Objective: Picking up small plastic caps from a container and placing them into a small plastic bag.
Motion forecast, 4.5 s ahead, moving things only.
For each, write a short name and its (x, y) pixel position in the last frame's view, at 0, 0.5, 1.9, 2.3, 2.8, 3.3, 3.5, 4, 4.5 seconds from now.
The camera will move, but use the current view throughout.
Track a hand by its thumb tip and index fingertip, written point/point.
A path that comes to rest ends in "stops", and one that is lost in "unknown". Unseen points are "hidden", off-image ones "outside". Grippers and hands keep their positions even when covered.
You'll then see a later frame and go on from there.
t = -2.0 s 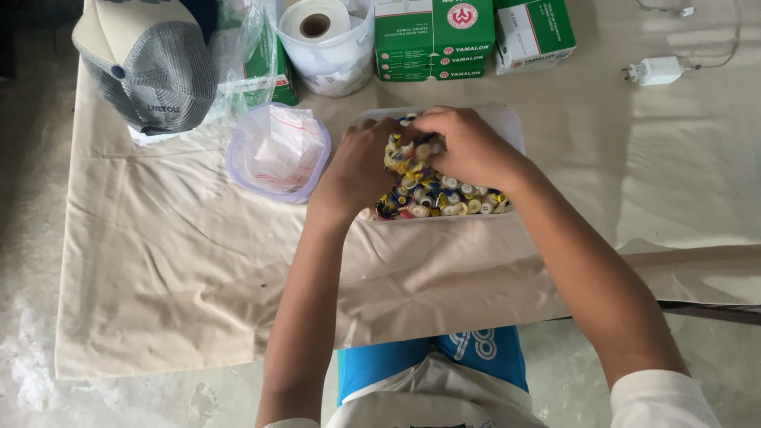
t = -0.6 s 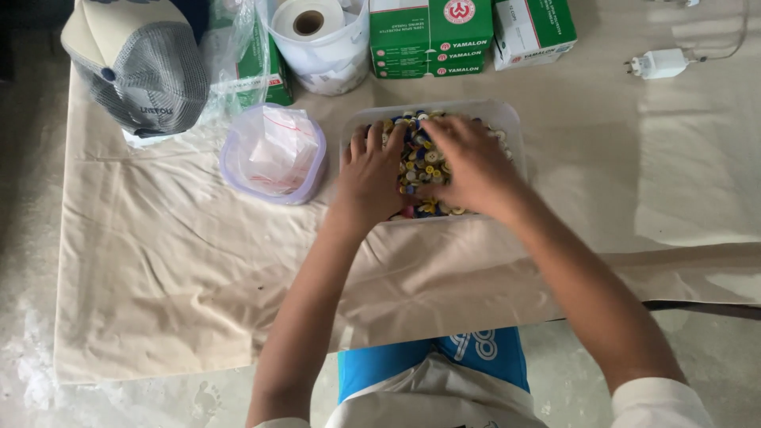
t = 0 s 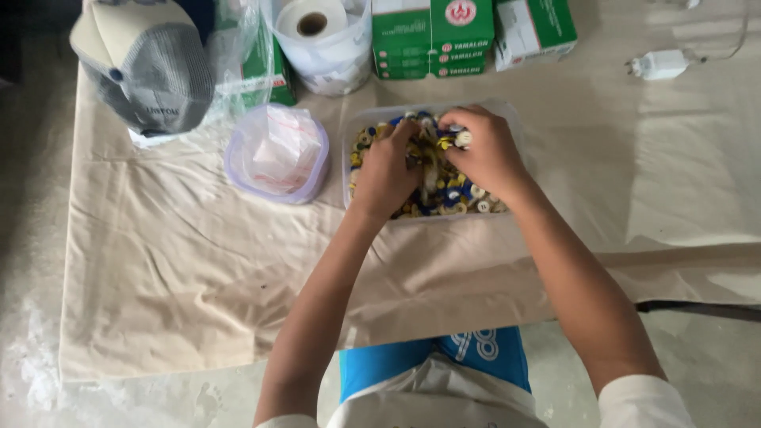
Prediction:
small clear zip bag: hidden hidden hidden hidden (310, 162) (419, 134) (418, 135) (426, 152) (425, 160)
heap of mixed colored buttons: (433, 170) (443, 169) (439, 154) stops
left hand: (417, 163)/(416, 129) (442, 180)/(444, 141) (303, 146)/(299, 153) (299, 147)/(285, 155) (311, 163)/(314, 155) (413, 148)/(408, 118) (408, 131)/(399, 106) (443, 177)/(434, 122) (445, 180)/(434, 121)
right hand: (449, 149)/(440, 124) (456, 150)/(443, 132) (447, 144)/(442, 146) (444, 143)/(439, 147) (434, 156)/(433, 132) (448, 125)/(448, 121) (452, 131)/(450, 128) (441, 149)/(440, 145) (442, 151)/(438, 147)

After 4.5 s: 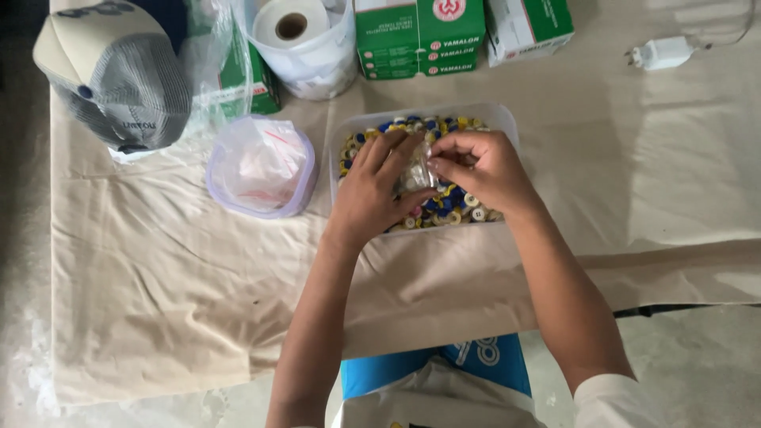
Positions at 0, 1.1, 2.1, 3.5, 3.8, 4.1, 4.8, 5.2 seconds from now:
small clear zip bag: (415, 170) (411, 162) (428, 150) (414, 170) (412, 169) (412, 172) (421, 153) (420, 138)
left hand: (437, 190)/(422, 131) (432, 180)/(414, 136) (418, 171)/(416, 146) (433, 184)/(417, 131) (437, 189)/(416, 136) (418, 168)/(414, 171) (410, 168)/(408, 149) (396, 149)/(376, 119)
right hand: (433, 160)/(428, 155) (428, 165)/(426, 155) (445, 148)/(448, 154) (432, 169)/(421, 166) (431, 171)/(418, 167) (419, 179)/(414, 169) (443, 151)/(440, 152) (446, 142)/(444, 151)

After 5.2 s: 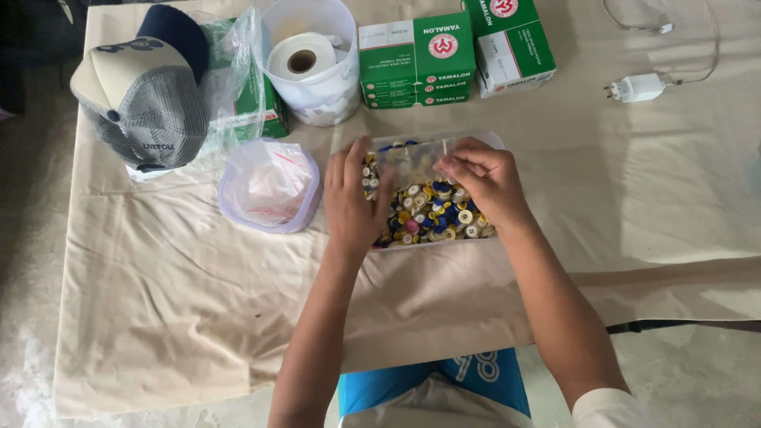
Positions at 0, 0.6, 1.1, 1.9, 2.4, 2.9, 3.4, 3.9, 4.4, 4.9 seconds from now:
small clear zip bag: (416, 159) (412, 181) (411, 182) (424, 164) (417, 167) (407, 178) (344, 152) (337, 151) (345, 153) (350, 155)
heap of mixed colored buttons: (427, 199) (427, 199) (427, 199) (427, 199) (427, 199) (427, 199) (408, 196) (418, 198) stops
left hand: (394, 168)/(376, 141) (431, 197)/(411, 146) (424, 192)/(418, 157) (425, 192)/(411, 144) (436, 202)/(404, 140) (423, 192)/(405, 149) (357, 163)/(335, 133) (355, 161)/(326, 130) (363, 164)/(336, 128) (368, 166)/(339, 130)
right hand: (440, 163)/(438, 171) (426, 186)/(419, 193) (422, 195)/(412, 190) (449, 163)/(442, 169) (434, 170)/(428, 182) (429, 186)/(415, 179) (414, 199)/(410, 181) (436, 164)/(423, 134) (436, 168)/(420, 165) (424, 176)/(417, 175)

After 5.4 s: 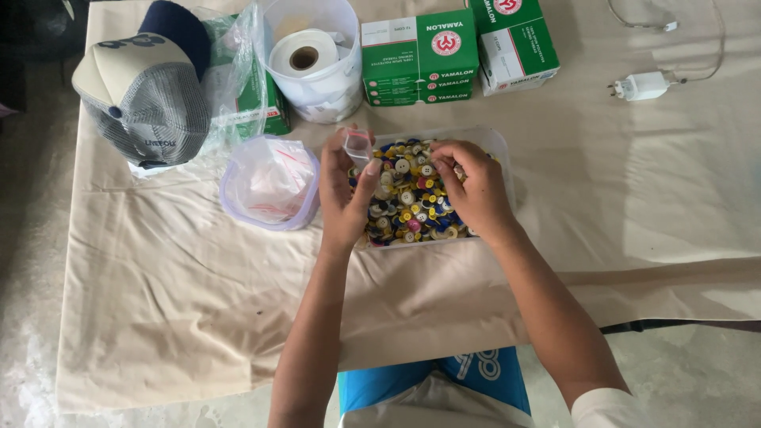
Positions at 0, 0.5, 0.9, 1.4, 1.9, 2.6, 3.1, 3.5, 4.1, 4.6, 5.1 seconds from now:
small clear zip bag: (358, 152) (358, 160) (367, 156) (394, 169) (409, 174) (407, 174) (386, 166) (330, 146) (332, 147) (343, 145) (361, 149)
small white button: hidden hidden hidden (431, 163) (437, 154) (413, 171) hidden hidden hidden hidden hidden
heap of mixed colored buttons: (420, 194) (420, 194) (420, 194) (420, 194) (420, 194) (420, 194) (420, 194) (430, 179) (433, 181) (405, 192) (411, 194)
left hand: (375, 164)/(354, 129) (368, 163)/(363, 137) (382, 166)/(363, 133) (406, 175)/(391, 139) (421, 186)/(410, 151) (422, 187)/(403, 153) (409, 175)/(387, 175) (347, 154)/(348, 169) (347, 154)/(347, 165) (363, 156)/(359, 171) (371, 159)/(361, 172)
right hand: (437, 156)/(431, 154) (427, 172)/(421, 176) (435, 159)/(430, 155) (433, 161)/(430, 150) (445, 151)/(441, 146) (426, 169)/(427, 150) (406, 184)/(402, 177) (376, 234)/(373, 226) (365, 248)/(374, 234) (403, 207)/(412, 205) (418, 186)/(413, 168)

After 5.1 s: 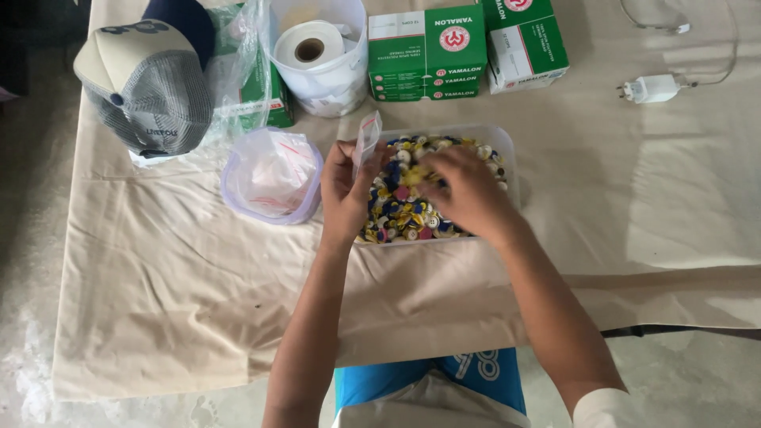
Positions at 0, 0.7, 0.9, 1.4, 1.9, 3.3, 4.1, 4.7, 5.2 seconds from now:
small clear zip bag: (366, 143) (369, 140) (367, 137) (370, 143) (385, 137) (402, 160) (400, 158) (417, 175) (422, 176)
small white button: hidden hidden hidden hidden hidden hidden (427, 163) (467, 148) (462, 162)
left hand: (377, 153)/(366, 166) (370, 148)/(369, 117) (363, 150)/(368, 126) (378, 156)/(369, 132) (392, 149)/(385, 134) (419, 166)/(403, 133) (417, 162)/(398, 131) (441, 188)/(421, 145) (442, 190)/(423, 157)
right hand: (423, 182)/(418, 164) (448, 161)/(415, 141) (449, 169)/(411, 157) (401, 220)/(403, 188) (420, 177)/(410, 166) (433, 166)/(424, 165) (435, 165)/(427, 156) (478, 153)/(476, 143) (470, 160)/(465, 152)

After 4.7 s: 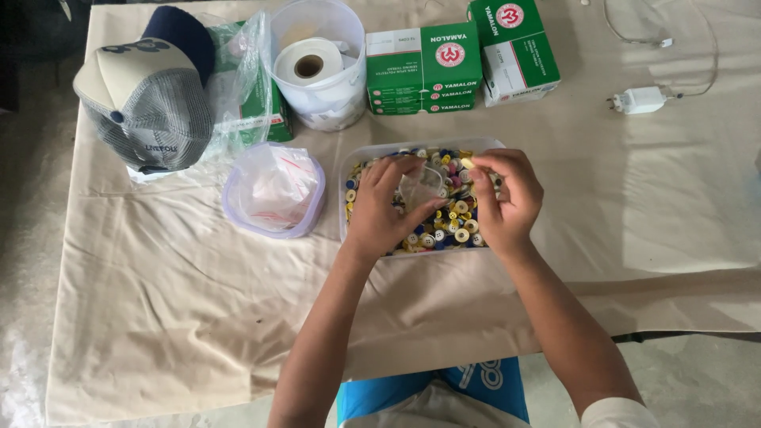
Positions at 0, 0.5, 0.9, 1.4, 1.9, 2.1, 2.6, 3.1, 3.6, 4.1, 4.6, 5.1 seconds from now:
small clear zip bag: (419, 189) (423, 190) (426, 192) (408, 201) (443, 149) (430, 165) (430, 159) (429, 157) (430, 192) (445, 189) (433, 174) (429, 164)
left hand: (442, 201)/(422, 160) (443, 203)/(424, 171) (448, 205)/(429, 173) (433, 201)/(412, 191) (424, 186)/(421, 184) (420, 188)/(417, 187) (428, 195)/(416, 200) (432, 190)/(419, 195) (426, 189)/(427, 187) (428, 194)/(426, 196) (430, 188)/(416, 201) (430, 191)/(418, 197)
right hand: (478, 168)/(476, 158) (471, 175)/(466, 167) (445, 191)/(451, 162) (420, 200)/(419, 203) (443, 181)/(441, 180) (438, 185)/(440, 187) (437, 186)/(440, 196) (442, 186)/(445, 193) (442, 187)/(438, 177) (447, 186)/(446, 197) (440, 183)/(439, 194) (440, 186)/(443, 193)

